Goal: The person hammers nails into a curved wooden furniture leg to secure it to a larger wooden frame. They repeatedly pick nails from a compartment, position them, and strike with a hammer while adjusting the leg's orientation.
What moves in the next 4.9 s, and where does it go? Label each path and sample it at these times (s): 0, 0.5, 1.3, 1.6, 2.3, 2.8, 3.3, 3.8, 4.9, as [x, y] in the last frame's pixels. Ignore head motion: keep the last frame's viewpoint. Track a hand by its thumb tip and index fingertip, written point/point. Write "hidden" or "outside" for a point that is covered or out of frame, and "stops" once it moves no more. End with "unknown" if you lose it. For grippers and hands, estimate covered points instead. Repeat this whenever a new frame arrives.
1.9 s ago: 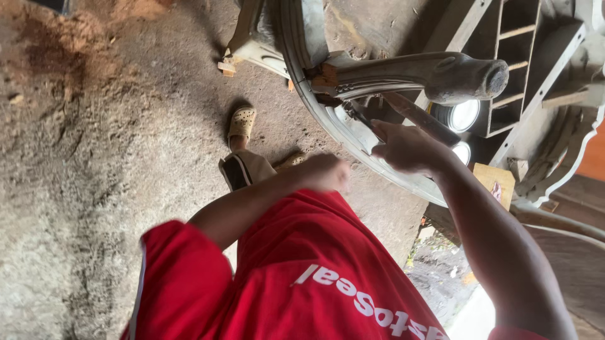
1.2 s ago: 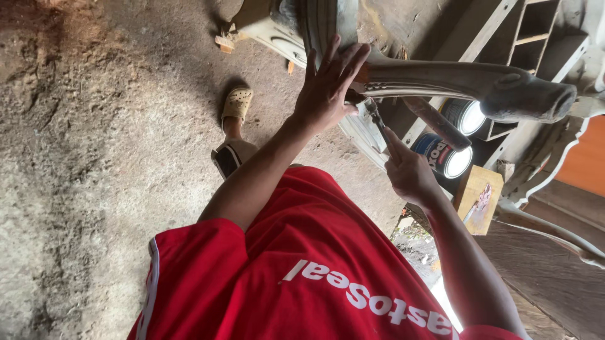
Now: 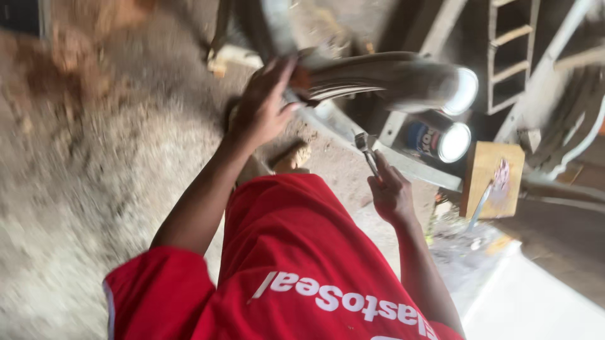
metal pincers with orange handles: [370, 157] [461, 228] [479, 273] [534, 241] [523, 99] [549, 109] [549, 109] [549, 109] hidden
left hand: [298, 108]/[289, 60] [348, 180]/[357, 167] [519, 50]/[522, 38] [524, 53]/[527, 51] [487, 85]/[481, 82] [524, 77]/[523, 77] [492, 87]/[486, 90] [489, 79]/[487, 78] [496, 139]/[490, 133]
right hand: [373, 179]/[380, 150] [438, 234]/[459, 226] [474, 269]/[464, 268] [517, 248]/[517, 241] [513, 117]/[519, 113] [578, 130]/[580, 116] [552, 120]/[555, 106] [556, 154]/[563, 140] [513, 135]/[517, 134]

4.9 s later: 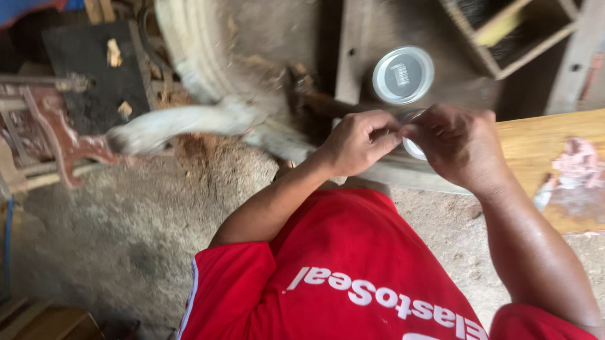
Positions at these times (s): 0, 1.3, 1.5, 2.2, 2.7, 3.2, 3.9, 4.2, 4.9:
claw hammer with wooden handle: [326, 104] [263, 199] [256, 199] [266, 196] [272, 199] [281, 221] [274, 215] [265, 189] [258, 185]
small metal nail: [403, 126] [261, 140] [261, 143] [259, 143] [255, 141] [255, 141] hidden hidden hidden
left hand: [397, 138]/[397, 132] [257, 133]/[264, 134] [257, 135]/[265, 137] [258, 133]/[265, 135] [202, 138]/[236, 109] [221, 136]/[233, 122] [216, 140]/[231, 124] [223, 132]/[236, 117] [231, 135]/[240, 118]
right hand: [403, 132]/[415, 128] [239, 208]/[257, 210] [232, 203]/[250, 206] [249, 195]/[284, 201] [252, 203]/[279, 203] [267, 205]/[297, 220] [261, 204]/[290, 210] [254, 192]/[286, 187] [241, 192]/[277, 184]

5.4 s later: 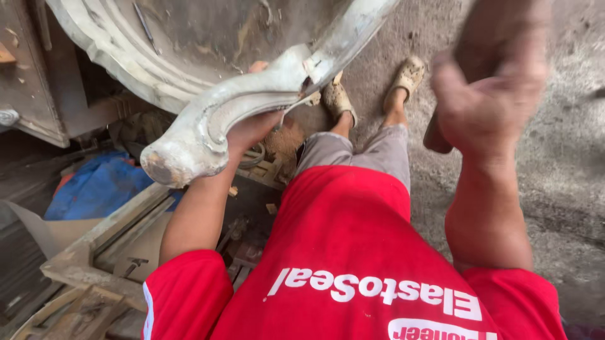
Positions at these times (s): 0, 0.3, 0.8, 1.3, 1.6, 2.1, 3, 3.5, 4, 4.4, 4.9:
claw hammer with wooden handle: [480, 42] [412, 55] [456, 52] [369, 79] [453, 48] [396, 61] [366, 75] [351, 98] [420, 84] [422, 130] [419, 134]
left hand: [298, 101]/[284, 79] [295, 107]/[287, 89] [296, 102]/[285, 82] [294, 99]/[284, 78] [293, 98]/[285, 77] [292, 101]/[285, 79] [288, 109]/[284, 85] [289, 113]/[293, 88] [294, 126]/[287, 85] [285, 115]/[261, 71] [277, 108]/[266, 94]
right hand: [428, 83]/[473, 29] [398, 99]/[423, 38] [408, 89]/[457, 30] [378, 117]/[385, 53] [403, 84]/[462, 17] [380, 98]/[416, 41] [359, 108]/[374, 43] [358, 126]/[380, 56] [405, 119]/[441, 55] [410, 154]/[443, 100] [405, 161]/[438, 107]

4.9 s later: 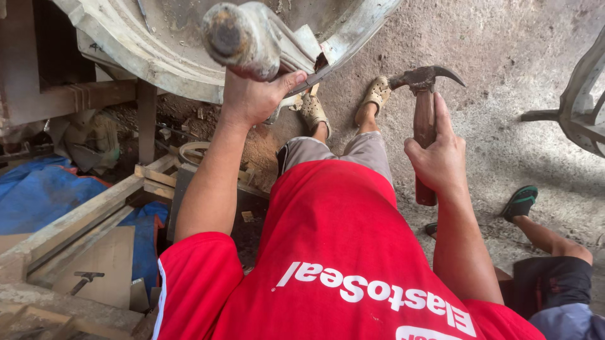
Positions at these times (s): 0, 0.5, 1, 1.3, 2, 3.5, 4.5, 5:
claw hammer with wooden handle: [424, 117] [411, 123] [403, 109] [405, 101] outside outside [458, 61] [439, 165]
left hand: [305, 77]/[291, 65] [314, 77]/[288, 38] [282, 86]/[282, 51] [262, 61]/[284, 44] [265, 55]/[279, 50] [305, 12]/[304, 13] [305, 16]/[305, 12] [291, 13]/[292, 8]
right hand: [412, 142]/[442, 92] [400, 145]/[426, 95] [392, 134]/[416, 76] [393, 131]/[414, 70] outside outside [436, 90]/[475, 31] [422, 184]/[457, 145]

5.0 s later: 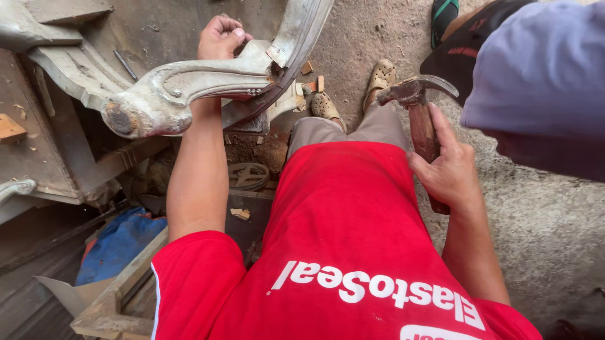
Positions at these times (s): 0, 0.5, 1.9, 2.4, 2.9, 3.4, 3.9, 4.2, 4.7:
claw hammer with wooden handle: [422, 127] [409, 134] [392, 111] [403, 65] [424, 20] [405, 45] [365, 56] [362, 30] outside
left hand: [241, 28]/[240, 24] [246, 21]/[246, 23] [216, 62]/[226, 56] [223, 78]/[228, 67] [222, 75]/[220, 64] [233, 16]/[233, 5] [275, 33]/[279, 28] stops
right hand: [410, 152]/[434, 101] [404, 158]/[416, 105] [388, 142]/[391, 80] [407, 96]/[397, 33] [433, 52]/outside [407, 79]/[405, 15] [365, 89]/[368, 27] [350, 73]/outside [357, 28]/outside

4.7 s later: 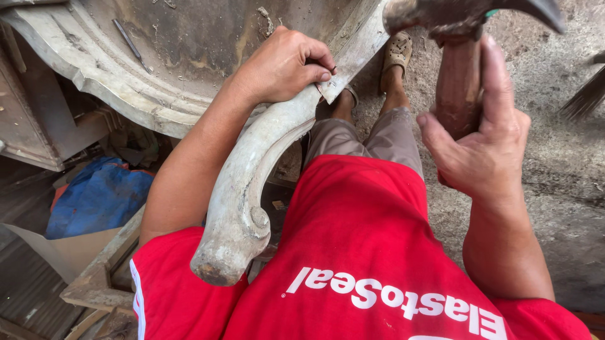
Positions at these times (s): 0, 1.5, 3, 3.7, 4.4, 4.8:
claw hammer with wooden handle: [458, 80] [412, 96] [369, 75] [347, 83] [355, 7] [209, 35]
left hand: [329, 74]/[333, 66] [332, 72]/[336, 67] [274, 80]/[274, 77] [273, 81]/[272, 76] [251, 141]/[248, 136] [263, 131]/[258, 129]
right hand: [428, 112]/[490, 55] [407, 124]/[437, 43] [396, 108]/[373, 49] [382, 116]/[344, 57] [371, 71]/outside [248, 45]/[185, 32]

